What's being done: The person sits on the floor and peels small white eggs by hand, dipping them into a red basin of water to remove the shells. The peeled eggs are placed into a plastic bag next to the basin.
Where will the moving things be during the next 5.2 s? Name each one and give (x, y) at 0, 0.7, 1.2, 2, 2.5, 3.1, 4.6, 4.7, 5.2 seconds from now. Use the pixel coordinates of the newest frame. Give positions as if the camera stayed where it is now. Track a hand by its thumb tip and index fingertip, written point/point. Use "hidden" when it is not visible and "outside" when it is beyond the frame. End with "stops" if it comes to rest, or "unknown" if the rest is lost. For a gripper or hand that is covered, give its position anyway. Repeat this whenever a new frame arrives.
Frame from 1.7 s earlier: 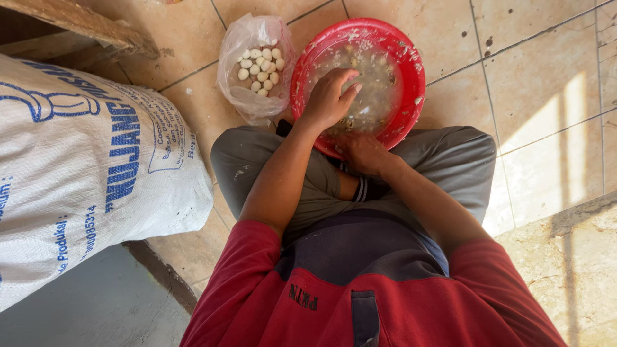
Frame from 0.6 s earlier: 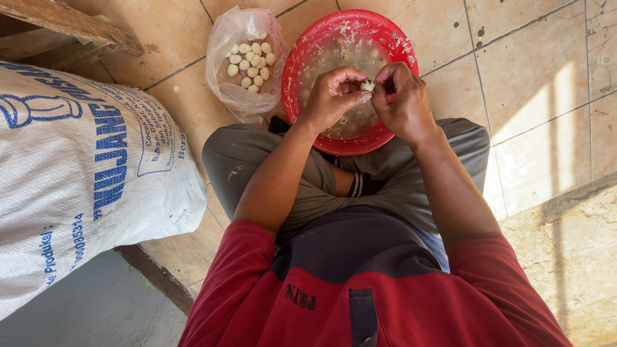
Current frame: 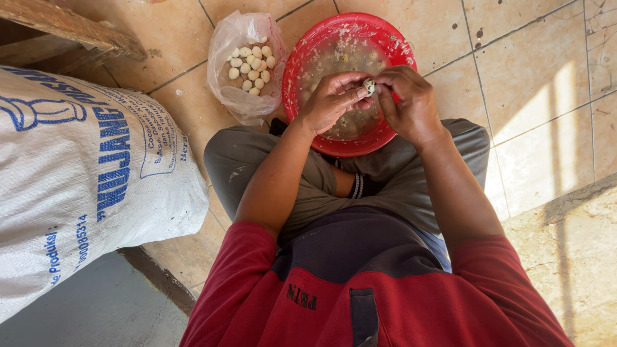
small speckled quail egg: (369, 87) (372, 88) (367, 88) (369, 89) (372, 90) (353, 68) (364, 87) (366, 89) (368, 91)
left hand: (362, 91)/(373, 79) (364, 93)/(373, 78) (360, 85)/(366, 79) (367, 97)/(361, 86) (364, 93)/(367, 81) (346, 74)/(351, 57) (358, 96)/(364, 77) (363, 98)/(365, 79) (365, 102)/(369, 82)
right hand: (380, 86)/(379, 80) (387, 82)/(390, 75) (396, 78)/(391, 74) (375, 88)/(378, 78) (389, 81)/(389, 76) (543, 329)/(565, 286) (374, 88)/(375, 81) (377, 88)/(374, 80) (378, 89)/(380, 79)

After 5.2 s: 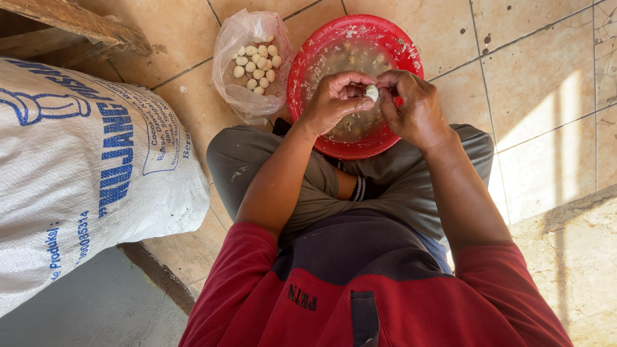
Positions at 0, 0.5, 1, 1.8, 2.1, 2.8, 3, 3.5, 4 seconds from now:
left hand: (369, 103)/(374, 83) (371, 105)/(377, 86) (373, 108)/(381, 87) (364, 90)/(372, 82) (366, 87)/(368, 80) (369, 92)/(370, 83) (374, 97)/(376, 88) (368, 85)/(378, 73) (365, 84)/(365, 77)
right hand: (383, 91)/(385, 81) (384, 92)/(388, 81) (385, 92)/(390, 83) (400, 76)/(398, 72) (378, 93)/(381, 85) (385, 89)/(386, 81) (388, 87)/(386, 81) (390, 87)/(391, 81) (385, 91)/(385, 83)

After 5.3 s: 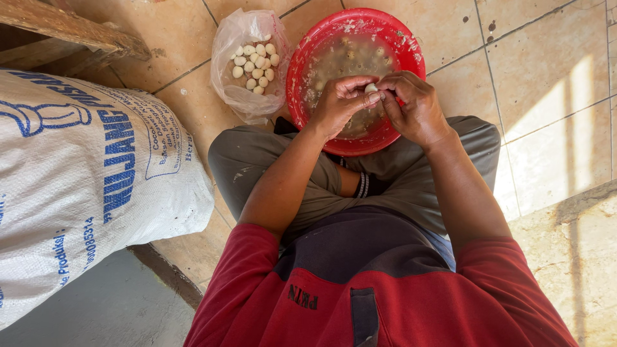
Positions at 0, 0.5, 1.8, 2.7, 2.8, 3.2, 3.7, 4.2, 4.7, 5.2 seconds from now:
left hand: (376, 96)/(380, 79) (377, 98)/(380, 80) (234, 58)/(232, 56) (345, 109)/(343, 91) (347, 111)/(344, 95) (334, 114)/(334, 102) (346, 106)/(344, 94) (339, 79)/(336, 67) stops
right hand: (382, 94)/(382, 87) (384, 88)/(386, 82) (368, 69)/(369, 56) (347, 149)/(345, 135) (344, 147)/(341, 139) (345, 152)/(341, 139) (339, 137)/(337, 130) (323, 152)/(317, 140) (329, 149)/(320, 137) (327, 143)/(322, 135)

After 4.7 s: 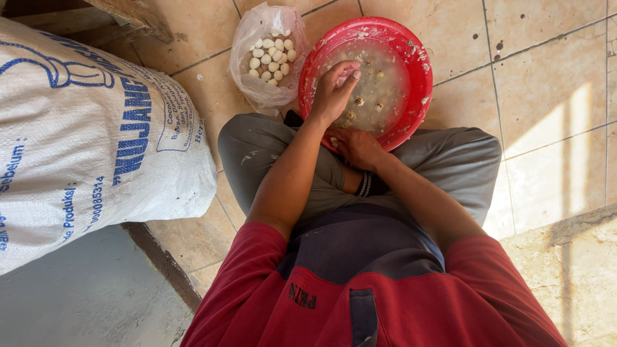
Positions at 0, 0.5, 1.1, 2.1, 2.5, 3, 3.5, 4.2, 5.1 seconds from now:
small speckled quail egg: (335, 141) (335, 135) (374, 88) (383, 90) (385, 88) (393, 90) (384, 83) (386, 89) (387, 91)
left hand: (358, 72)/(358, 65) (359, 72)/(358, 64) (372, 89)/(376, 79) (379, 100)/(382, 84) (377, 94)/(384, 78) (380, 94)/(390, 79) (376, 84)/(385, 73) (383, 97)/(387, 81) (381, 99)/(388, 82)
right hand: (338, 143)/(330, 131) (336, 138)/(332, 129) (383, 87)/(380, 83) (392, 90)/(396, 80) (397, 88)/(400, 79) (399, 89)/(403, 85) (404, 86)/(408, 87) (396, 87)/(400, 83) (397, 90)/(397, 85)

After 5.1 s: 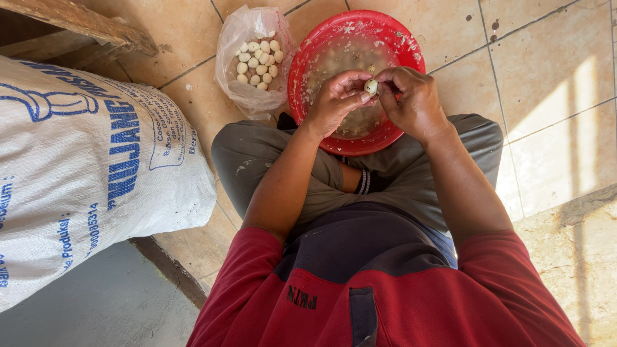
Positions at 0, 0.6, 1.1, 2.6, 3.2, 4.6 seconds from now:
right hand: (380, 85)/(380, 80) (399, 74)/(401, 70) (383, 86)/(380, 81) (385, 94)/(381, 86) (391, 86)/(391, 81) (381, 87)/(384, 82)

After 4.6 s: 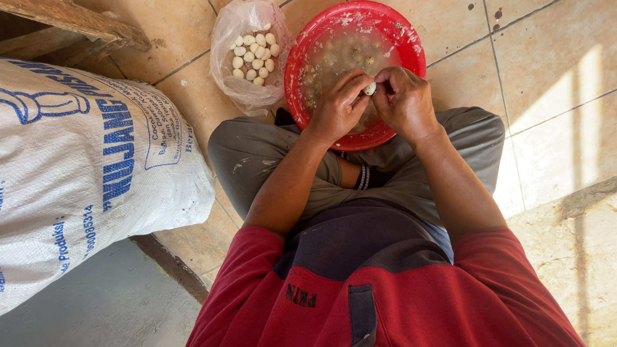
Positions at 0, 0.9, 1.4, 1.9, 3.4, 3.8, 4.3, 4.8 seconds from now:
left hand: (369, 96)/(372, 78) (366, 93)/(370, 72) (369, 97)/(371, 79) (367, 92)/(373, 68) (364, 85)/(370, 76) (352, 78)/(361, 71) (358, 83)/(360, 74) (360, 87)/(362, 78)
right hand: (377, 84)/(381, 78) (379, 88)/(379, 80) (382, 88)/(381, 79) (387, 81)/(391, 73) (381, 78)/(382, 74) (393, 68)/(396, 71) (379, 85)/(380, 78) (383, 85)/(382, 78)

